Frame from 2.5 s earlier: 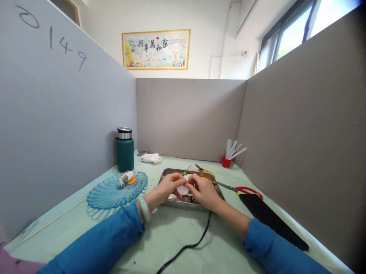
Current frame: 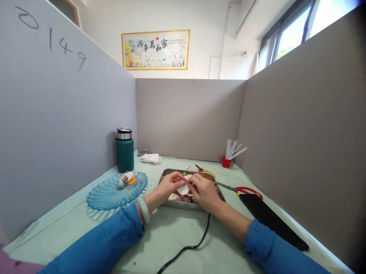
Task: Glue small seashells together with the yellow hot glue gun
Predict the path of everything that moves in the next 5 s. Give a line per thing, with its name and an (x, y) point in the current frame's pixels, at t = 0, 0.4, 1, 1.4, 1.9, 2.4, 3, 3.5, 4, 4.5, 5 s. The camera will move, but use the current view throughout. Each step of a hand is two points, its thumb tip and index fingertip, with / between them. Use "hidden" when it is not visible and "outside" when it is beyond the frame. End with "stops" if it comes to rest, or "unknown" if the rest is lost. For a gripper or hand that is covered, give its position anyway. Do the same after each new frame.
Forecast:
left hand: (187, 182)/(185, 181) (187, 183)/(185, 182) (186, 179)/(186, 178) (186, 179)/(186, 181) (185, 177)/(184, 182) (185, 178)/(184, 182) (187, 179)/(185, 182) (187, 180)/(184, 184) (183, 175)/(184, 176) stops

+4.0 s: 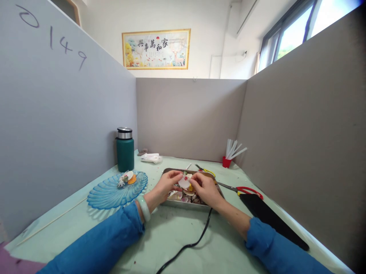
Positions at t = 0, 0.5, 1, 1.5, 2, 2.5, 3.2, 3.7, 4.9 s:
white seashell with small red shell: (184, 182) (185, 182) (186, 181) (187, 180) (177, 175) (134, 173) (134, 177) stops
yellow hot glue gun: (193, 187) (193, 187) (193, 187) (193, 187) (193, 187) (193, 187) (193, 187) (197, 184) (207, 170)
orange seashell: hidden hidden hidden hidden (184, 185) (184, 185) (184, 185) (184, 184) (182, 176)
left hand: (184, 175)/(184, 175) (183, 174)/(181, 176) (183, 175)/(181, 178) (183, 175)/(182, 177) (174, 169)/(173, 171) (135, 171)/(136, 171) (177, 174)/(179, 176) (183, 182)/(185, 181) (179, 171)/(178, 171)
right hand: (192, 180)/(192, 183) (192, 179)/(192, 181) (193, 177)/(192, 179) (195, 177)/(193, 180) (196, 176)/(195, 179) (195, 178)/(194, 181) (195, 179)/(195, 183) (199, 194)/(201, 185) (203, 177)/(203, 175)

